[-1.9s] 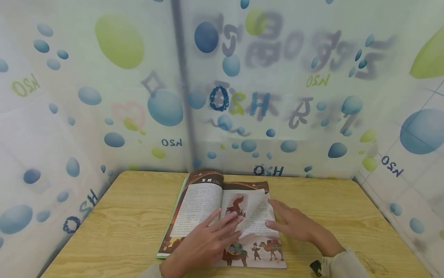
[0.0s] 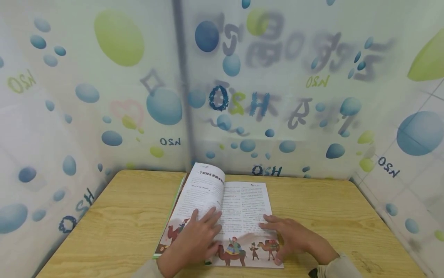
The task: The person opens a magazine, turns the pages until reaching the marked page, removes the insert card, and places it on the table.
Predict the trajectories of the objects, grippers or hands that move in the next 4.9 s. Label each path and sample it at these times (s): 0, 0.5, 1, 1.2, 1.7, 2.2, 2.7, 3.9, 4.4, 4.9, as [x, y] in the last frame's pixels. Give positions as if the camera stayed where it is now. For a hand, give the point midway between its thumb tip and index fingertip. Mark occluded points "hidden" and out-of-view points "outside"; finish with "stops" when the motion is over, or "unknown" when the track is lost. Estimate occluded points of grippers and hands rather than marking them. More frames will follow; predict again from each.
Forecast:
left hand: [215, 236] [214, 235] [214, 234] [214, 234] [224, 243] [225, 249] [231, 235] [228, 242] [225, 242] [220, 244]

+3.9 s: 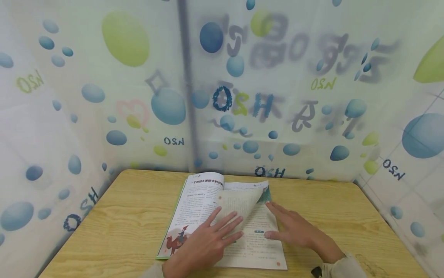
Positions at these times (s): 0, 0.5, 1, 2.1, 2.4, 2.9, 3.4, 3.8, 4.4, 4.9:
left hand: [231, 242] [227, 242] [222, 244] [217, 236] [217, 236] [217, 236] [221, 237] [233, 247] [236, 237] [239, 245]
right hand: [262, 218] [263, 244] unknown

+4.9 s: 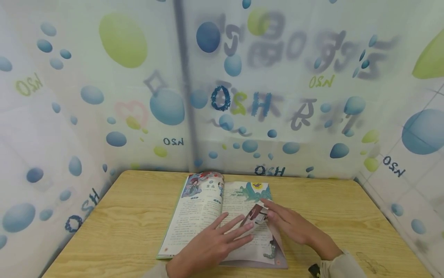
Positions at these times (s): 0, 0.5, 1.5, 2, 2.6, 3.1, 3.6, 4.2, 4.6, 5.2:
left hand: [239, 244] [231, 243] [221, 241] [220, 236] [218, 234] [218, 234] [218, 233] [231, 240] [235, 248] [236, 241]
right hand: [261, 205] [264, 202] [264, 244] [264, 244] [264, 244] [264, 243] [263, 242] [261, 239] [261, 236] [261, 231]

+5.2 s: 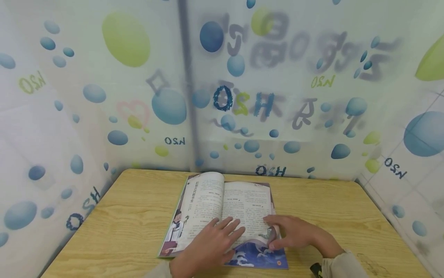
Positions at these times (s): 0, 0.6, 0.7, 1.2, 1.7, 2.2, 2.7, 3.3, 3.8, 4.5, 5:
left hand: [237, 241] [244, 248] [245, 251] [241, 252] [231, 245] [224, 241] [223, 243] [219, 241] [217, 234] stops
right hand: [263, 232] [261, 220] [261, 216] [267, 206] [264, 225] [265, 243] stops

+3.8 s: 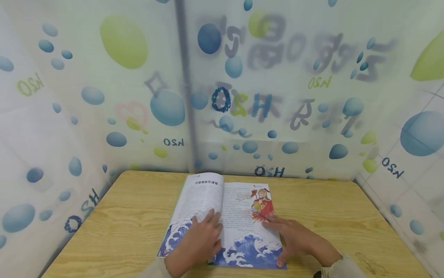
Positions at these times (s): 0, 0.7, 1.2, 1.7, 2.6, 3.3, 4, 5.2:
left hand: [216, 235] [216, 235] [216, 234] [221, 238] [224, 242] [240, 241] [232, 240] [223, 247]
right hand: [264, 242] [264, 242] [263, 240] [260, 235] [257, 223] [264, 208] [263, 230] unknown

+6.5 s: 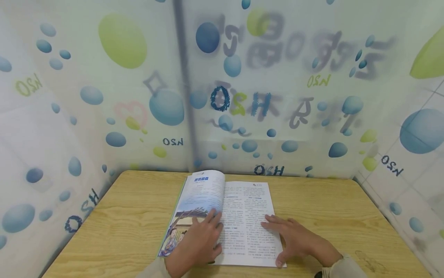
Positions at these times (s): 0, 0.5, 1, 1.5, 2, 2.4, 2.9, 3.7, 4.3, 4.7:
left hand: [217, 236] [217, 233] [217, 232] [223, 234] [228, 245] [235, 234] [240, 240] [230, 240] [223, 241] [219, 239]
right hand: [263, 243] [263, 242] [262, 241] [260, 238] [256, 230] [254, 219] [259, 207] [259, 214] [261, 240] [261, 239]

